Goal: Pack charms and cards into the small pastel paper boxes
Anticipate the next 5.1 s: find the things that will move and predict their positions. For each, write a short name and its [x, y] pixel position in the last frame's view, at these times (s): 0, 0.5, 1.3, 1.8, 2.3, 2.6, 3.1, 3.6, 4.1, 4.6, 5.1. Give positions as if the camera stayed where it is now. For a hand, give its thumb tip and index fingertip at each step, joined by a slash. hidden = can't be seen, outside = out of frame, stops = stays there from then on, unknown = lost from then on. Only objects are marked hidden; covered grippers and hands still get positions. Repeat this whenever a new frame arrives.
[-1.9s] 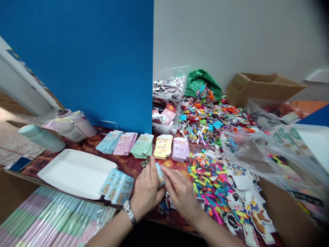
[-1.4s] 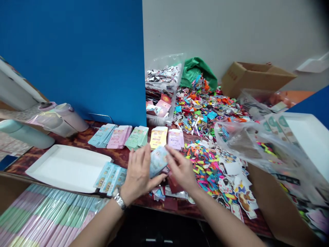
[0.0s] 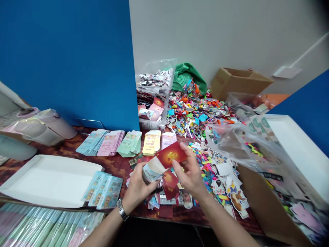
light blue paper box: [153, 172] [157, 172] [165, 176] [170, 175] [171, 170] [169, 167] [167, 165] [168, 166] [166, 164] [159, 158] [160, 167]
red card with gold print: [172, 155] [159, 167] [167, 172] hidden hidden hidden [168, 162] [170, 162] [168, 161] [161, 154] hidden
small printed sticker: hidden hidden [191, 173] [184, 170] hidden hidden hidden hidden hidden hidden hidden
blue keychain charm: hidden hidden hidden hidden hidden hidden hidden [183, 120] [180, 122] [176, 139] [167, 157]
left hand: [157, 178]/[149, 164] [159, 179]/[152, 161] [166, 183]/[160, 163] [166, 182]/[166, 164] [167, 177]/[165, 159] [164, 174]/[164, 155] [163, 172]/[160, 153] [164, 172]/[161, 152] [162, 171]/[159, 151] [159, 164]/[152, 148] [155, 175]/[154, 155]
right hand: [175, 162]/[180, 145] [179, 175]/[175, 167] [196, 173]/[196, 172] [193, 169]/[190, 170] [180, 170]/[176, 170] [179, 173]/[173, 170] [181, 129]/[181, 126] [184, 122]/[185, 122] [180, 124]/[181, 123] [179, 142]/[177, 136] [168, 158]/[165, 154]

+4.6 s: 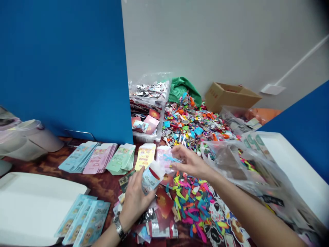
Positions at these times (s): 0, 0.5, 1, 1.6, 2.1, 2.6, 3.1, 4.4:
light blue paper box: [152, 178] [150, 198] [145, 204] [143, 214] [146, 216] [146, 217] [143, 219] [89, 221]
blue keychain charm: [170, 158] [160, 181] [152, 189] [153, 191] hidden hidden hidden hidden
left hand: [151, 185]/[145, 166] [146, 200]/[146, 176] [145, 203]/[143, 179] [150, 206]/[146, 181] [151, 209]/[146, 182] [152, 212]/[151, 191] [151, 210]/[141, 180] [102, 218]/[106, 198]
right hand: [173, 163]/[171, 154] [161, 183]/[158, 178] [158, 184]/[160, 178] [157, 194]/[151, 191] [159, 208]/[154, 201] [160, 200]/[154, 187] [156, 200]/[150, 197] outside/[113, 222]

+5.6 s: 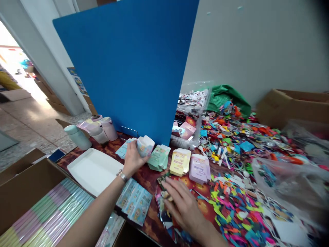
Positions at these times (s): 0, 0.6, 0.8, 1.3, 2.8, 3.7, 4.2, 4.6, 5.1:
light blue paper box: [144, 145] [180, 187] [180, 192] [180, 196] [182, 194] [185, 197] [189, 199] [190, 201] [194, 206]
red card with gold print: hidden hidden hidden hidden [188, 190] [192, 193] [190, 196] [191, 197] [196, 204]
left hand: [148, 154]/[137, 141] [180, 196]/[177, 180] [183, 201]/[176, 175] [179, 200]/[173, 172] [189, 209]/[182, 183] [189, 208]/[182, 186] [196, 214]/[183, 185] [196, 215]/[184, 186] [197, 218]/[189, 190]
right hand: [168, 198]/[163, 184] [192, 182]/[185, 173] [184, 186]/[181, 183] [185, 201]/[178, 185] [185, 198]/[190, 180] [200, 204]/[195, 189] outside/[267, 234] outside/[276, 239] [259, 231]/[259, 234]

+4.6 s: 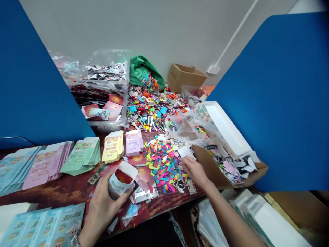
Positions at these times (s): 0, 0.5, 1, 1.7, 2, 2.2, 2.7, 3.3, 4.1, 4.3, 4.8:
light blue paper box: [122, 180] [128, 181] [137, 177] [134, 175] [134, 177] [132, 176] [132, 173] [123, 168] [119, 174] [118, 175] [116, 176]
red card with gold print: [123, 176] [130, 178] [139, 174] [137, 173] [136, 174] [134, 174] [134, 170] hidden hidden hidden hidden
small colorful charm: hidden [173, 158] [150, 170] [135, 173] [135, 175] [132, 174] [132, 170] hidden hidden hidden hidden
white strap keychain charm: hidden hidden hidden hidden [154, 126] [154, 123] [151, 125] [135, 161] [126, 170] [124, 171] [122, 171]
left hand: [130, 188]/[115, 170] [132, 189]/[121, 171] [132, 186]/[129, 167] [131, 185]/[126, 165] [130, 186]/[124, 166] [129, 183]/[121, 166] [129, 181]/[121, 163] [124, 177]/[114, 161] [124, 180]/[113, 165] [123, 181]/[111, 166] [122, 181]/[109, 166]
right hand: [183, 163]/[179, 161] [172, 162]/[173, 164] [154, 168]/[157, 170] [147, 153]/[144, 151] [153, 127]/[154, 126] [154, 128]/[155, 125] [149, 129]/[152, 127] [141, 165]/[141, 165] [127, 170]/[128, 168] [124, 167]/[130, 169] [124, 165]/[129, 164]

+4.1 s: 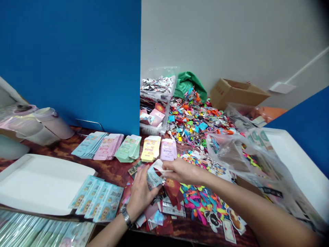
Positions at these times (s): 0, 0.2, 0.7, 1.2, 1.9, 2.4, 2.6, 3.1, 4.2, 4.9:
light blue paper box: [155, 176] [154, 176] [152, 176] [156, 178] [156, 184] [154, 183] [154, 183] [126, 195] [105, 204] [105, 204]
light blue paper box: hidden hidden hidden hidden hidden hidden hidden [83, 145] [83, 145] [94, 140]
left hand: [158, 183]/[151, 165] [157, 183]/[150, 165] [156, 183]/[149, 165] [161, 188]/[151, 165] [161, 194]/[155, 174] [159, 191]/[146, 166] [154, 190]/[146, 167] [126, 207]/[130, 178] [99, 164]/[90, 152] [93, 141]/[88, 138]
right hand: [165, 175]/[165, 174] [163, 171]/[166, 176] [164, 169]/[167, 170] [168, 163]/[167, 164] [164, 180]/[159, 171] [161, 181]/[155, 178] [161, 186]/[153, 175] [140, 196]/[132, 184] [136, 205]/[128, 201] [136, 201]/[129, 198]

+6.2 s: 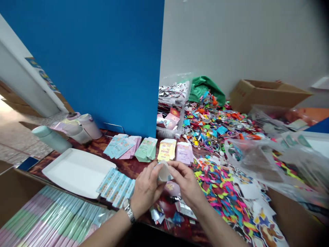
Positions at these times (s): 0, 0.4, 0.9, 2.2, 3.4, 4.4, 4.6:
light blue paper box: [164, 172] [163, 175] [171, 167] [169, 179] [182, 186] [191, 189] [195, 189]
red card with gold print: hidden hidden hidden [198, 180] [180, 186] [191, 189] [195, 188]
left hand: [163, 181]/[162, 165] [160, 184]/[157, 159] [171, 190]/[154, 160] [169, 187]/[164, 169] [179, 196]/[180, 175] [185, 198]/[184, 175] [190, 199]/[187, 175]
right hand: [168, 167]/[165, 165] [168, 178]/[163, 169] [181, 162]/[179, 155] [210, 180]/[204, 178] [255, 191]/[251, 191] [221, 185]/[221, 188] [216, 184]/[216, 188]

